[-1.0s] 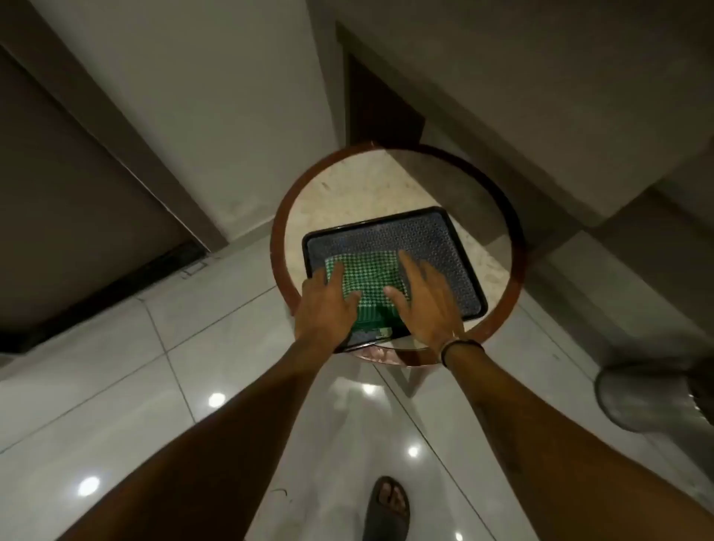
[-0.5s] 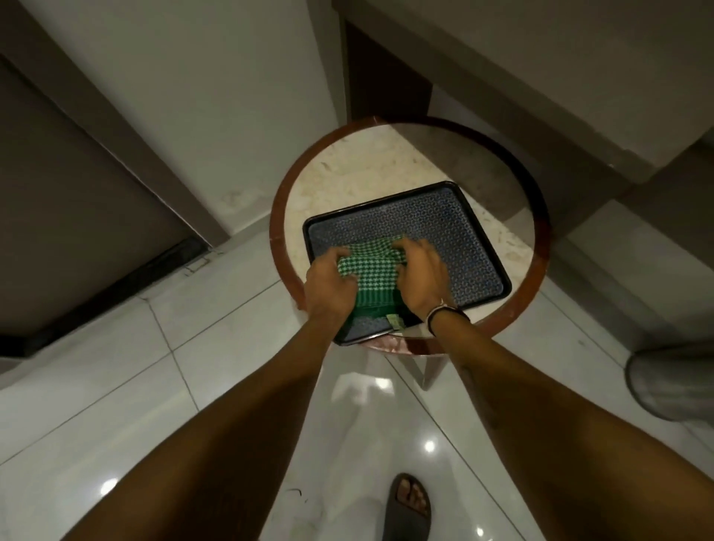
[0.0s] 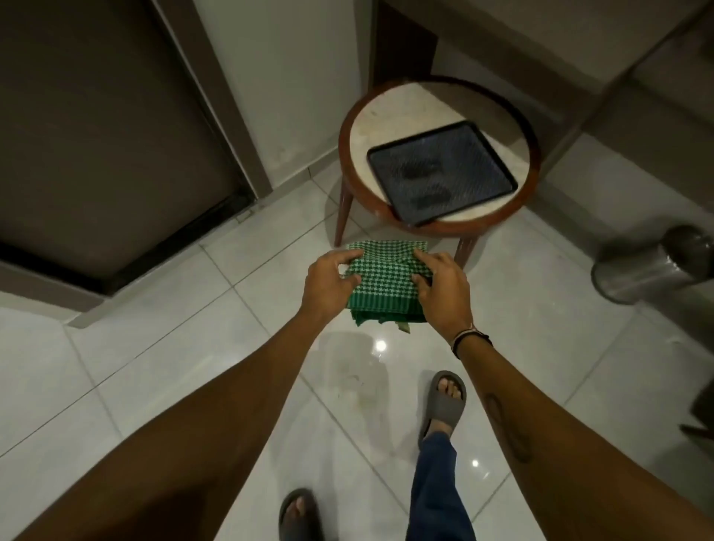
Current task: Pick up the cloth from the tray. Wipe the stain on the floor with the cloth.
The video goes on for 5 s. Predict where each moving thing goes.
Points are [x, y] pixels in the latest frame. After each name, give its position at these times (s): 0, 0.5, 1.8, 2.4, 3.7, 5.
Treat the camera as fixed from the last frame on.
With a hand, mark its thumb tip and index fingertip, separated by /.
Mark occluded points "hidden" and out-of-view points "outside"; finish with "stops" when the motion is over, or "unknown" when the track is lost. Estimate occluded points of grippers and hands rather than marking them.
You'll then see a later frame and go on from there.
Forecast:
green checkered cloth: [386, 280] [359, 431] [380, 445] [388, 411] [391, 450] [386, 376]
left hand: [359, 281]/[361, 254] [329, 438]/[335, 408] [337, 437]/[326, 413] [334, 436]/[323, 413] [334, 435]/[322, 410] [318, 403]/[307, 379]
right hand: [418, 278]/[419, 252] [388, 438]/[388, 408] [366, 438]/[380, 419] [375, 404]/[392, 391] [378, 447]/[385, 425] [375, 366]/[394, 359]

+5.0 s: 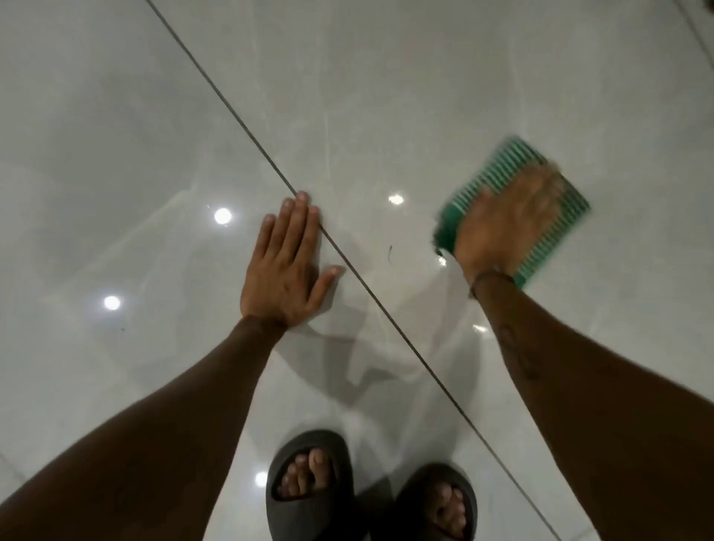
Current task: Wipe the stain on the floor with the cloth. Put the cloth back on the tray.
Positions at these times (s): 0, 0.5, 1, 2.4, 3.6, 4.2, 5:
green checkered cloth: [512, 213] [510, 313] [523, 321] [334, 226] [458, 236] [476, 319] hidden
left hand: [337, 264]/[309, 204] [327, 257]/[305, 203] [327, 254]/[309, 201] [253, 293]/[214, 269] [377, 265]/[365, 223] [447, 318]/[426, 310] unknown
right hand: [494, 185]/[544, 172] [469, 302]/[505, 265] [480, 304]/[517, 269] [290, 238]/[297, 185] [412, 236]/[441, 190] [510, 330]/[505, 336] unknown

